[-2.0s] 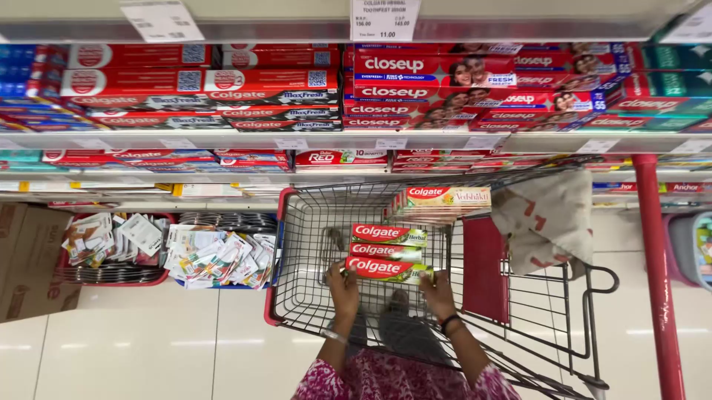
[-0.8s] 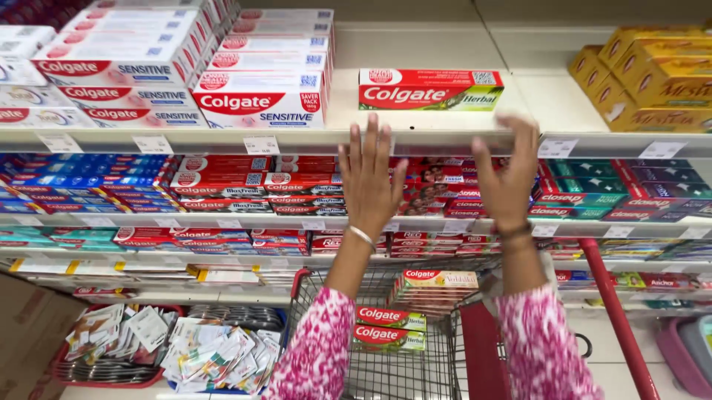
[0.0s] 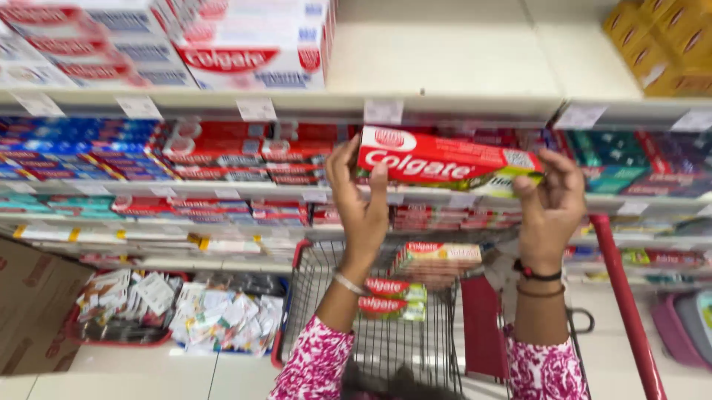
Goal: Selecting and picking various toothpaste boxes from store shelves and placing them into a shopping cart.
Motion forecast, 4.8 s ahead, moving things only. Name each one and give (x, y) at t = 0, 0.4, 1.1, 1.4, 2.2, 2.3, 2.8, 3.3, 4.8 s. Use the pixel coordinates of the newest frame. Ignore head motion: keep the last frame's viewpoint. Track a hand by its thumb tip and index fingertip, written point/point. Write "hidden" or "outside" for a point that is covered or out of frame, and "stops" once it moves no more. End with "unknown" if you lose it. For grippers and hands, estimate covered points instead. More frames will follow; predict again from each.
red and green Colgate Herbal box: (448, 163) (393, 273) (394, 289) stops
Colgate Sensitive saver pack box: (254, 60) hidden hidden hidden (235, 70) (237, 71) (229, 142) (350, 310) (280, 314)
left hand: (379, 164)/(349, 137) (362, 272)/(357, 267) (367, 290)/(357, 282) (365, 268)/(364, 260) (263, 113)/(221, 61) (269, 107)/(222, 55) (262, 174)/(185, 139) (328, 296)/(316, 299) (281, 205)/(280, 195)
right hand: (515, 174)/(542, 152) (436, 275)/(438, 276) (424, 296)/(432, 293) (412, 263)/(415, 256) (311, 88)/(338, 35) (312, 88)/(338, 42) (346, 173)/(387, 145) (376, 315)/(383, 309) (364, 216)/(364, 208)

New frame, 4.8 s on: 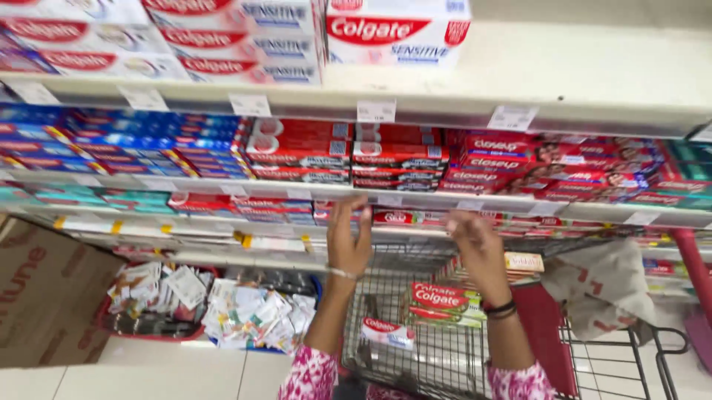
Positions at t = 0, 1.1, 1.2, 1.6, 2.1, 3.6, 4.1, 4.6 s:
Colgate Sensitive saver pack box: (397, 33) (463, 166) (441, 207) (392, 328) (390, 340) (388, 335) stops
Colgate Sensitive saver pack box: outside outside outside hidden hidden (383, 20) (384, 39) (444, 227)
left hand: (365, 211)/(363, 200) (408, 189)/(361, 132) (399, 213)/(366, 177) (370, 320)/(359, 320) (365, 335)/(360, 332) (380, 92)/(376, 52) (381, 93)/(374, 52) (397, 231)/(373, 207)
right hand: (453, 226)/(450, 216) (521, 178)/(568, 149) (495, 218)/(520, 198) (412, 338)/(416, 344) (406, 344)/(406, 347) (416, 51)/outside (416, 54)/(458, 11) (494, 231)/(510, 216)

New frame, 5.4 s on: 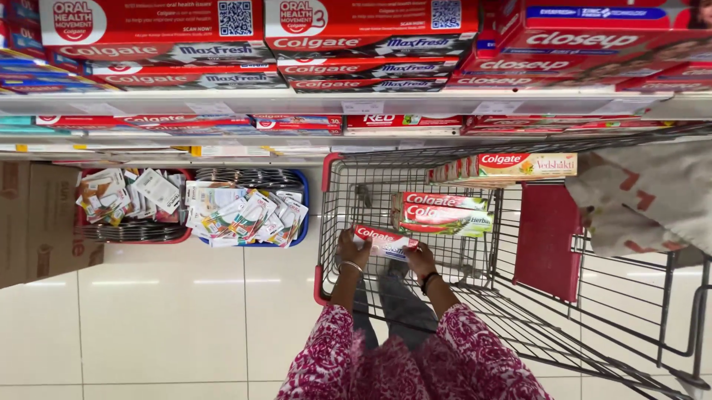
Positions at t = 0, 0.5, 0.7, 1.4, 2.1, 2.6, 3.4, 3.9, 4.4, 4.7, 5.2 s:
Colgate Sensitive saver pack box: (385, 242) (394, 247) (388, 282) (388, 282) (388, 282) (388, 282) hidden hidden hidden hidden hidden
Colgate Sensitive saver pack box: hidden hidden hidden hidden hidden hidden (388, 245) (386, 242) (387, 260) stops
left hand: (371, 238)/(352, 227) (369, 229)/(365, 215) (395, 218)/(396, 202) unknown
right hand: (403, 247)/(407, 244) (414, 243)/(424, 229) (438, 222)/(436, 197) unknown

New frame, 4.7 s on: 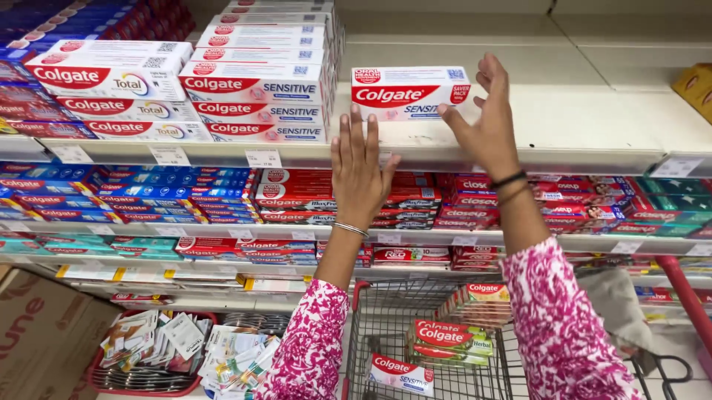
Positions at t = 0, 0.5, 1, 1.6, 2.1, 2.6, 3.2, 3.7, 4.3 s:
Colgate Sensitive saver pack box: (409, 94) (431, 139) (406, 323) (402, 372) (397, 362) (404, 370) stops
slim white Colgate Sensitive box: (250, 82) (250, 82) hidden hidden hidden hidden (262, 88) (309, 186) (406, 311)
left hand: (397, 153)/(368, 115) (399, 189)/(348, 143) (376, 317)/(367, 311) (382, 369)/(368, 355) (382, 356)/(368, 338) (337, 268)/(328, 252) (236, 124)/(217, 74) (291, 198)/(245, 177) (380, 321)/(367, 308)
right hand: (446, 102)/(485, 56) (465, 152)/(491, 114) (435, 331)/(446, 324) (421, 371)/(430, 379) (422, 353)/(438, 341) (390, 263)/(403, 243) (294, 120)/(305, 72) (353, 208)/(379, 188) (430, 307)/(438, 292)

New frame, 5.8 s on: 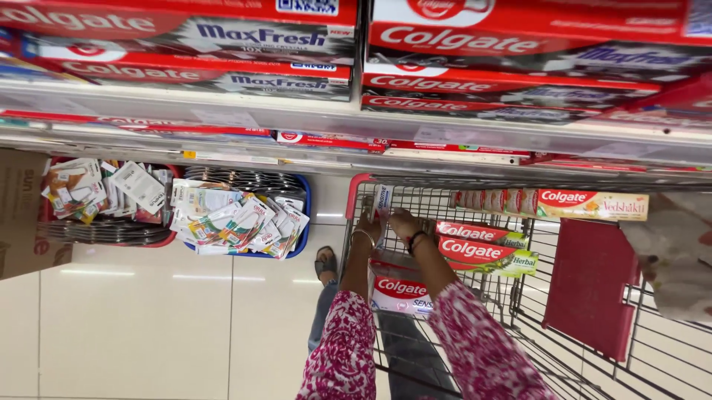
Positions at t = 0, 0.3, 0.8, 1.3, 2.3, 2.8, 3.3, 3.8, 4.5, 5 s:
Colgate Sensitive saver pack box: (403, 294) (403, 294) (402, 279) (396, 284) (387, 296) stops
slim white Colgate Sensitive box: (382, 211) (382, 204) (368, 202) (368, 202) (368, 202) (368, 202) (368, 202) (368, 202) hidden hidden
slim white Colgate Sensitive box: hidden hidden hidden hidden hidden hidden hidden (412, 204) (365, 209) (368, 211)
left hand: (380, 217)/(373, 215) (375, 212)/(368, 228) (352, 221)/(372, 232) (345, 227)/(365, 238) (385, 230)/(386, 224) unknown
right hand: (388, 211)/(383, 212) (457, 256)/(451, 253) (429, 258)/(419, 260) (427, 259)/(415, 262) (452, 225)/(438, 218) unknown

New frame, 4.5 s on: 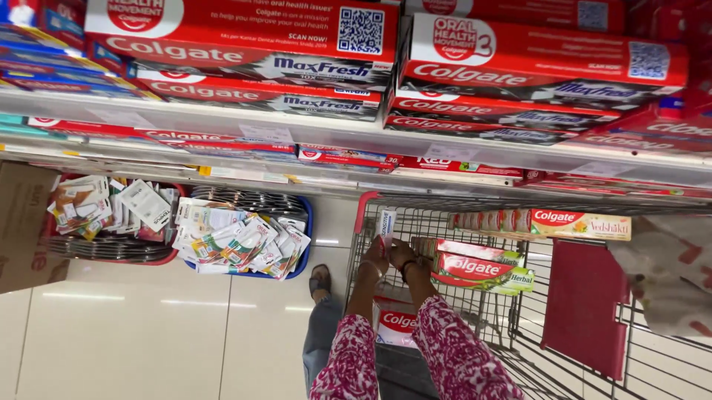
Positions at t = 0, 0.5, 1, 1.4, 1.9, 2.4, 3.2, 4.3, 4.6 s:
slim white Colgate Sensitive box: hidden hidden hidden hidden outside (439, 256) (393, 230) outside outside
left hand: (384, 252)/(381, 236) (404, 234)/(420, 209) unknown
right hand: (385, 248)/(385, 243) (444, 217)/(438, 204) unknown

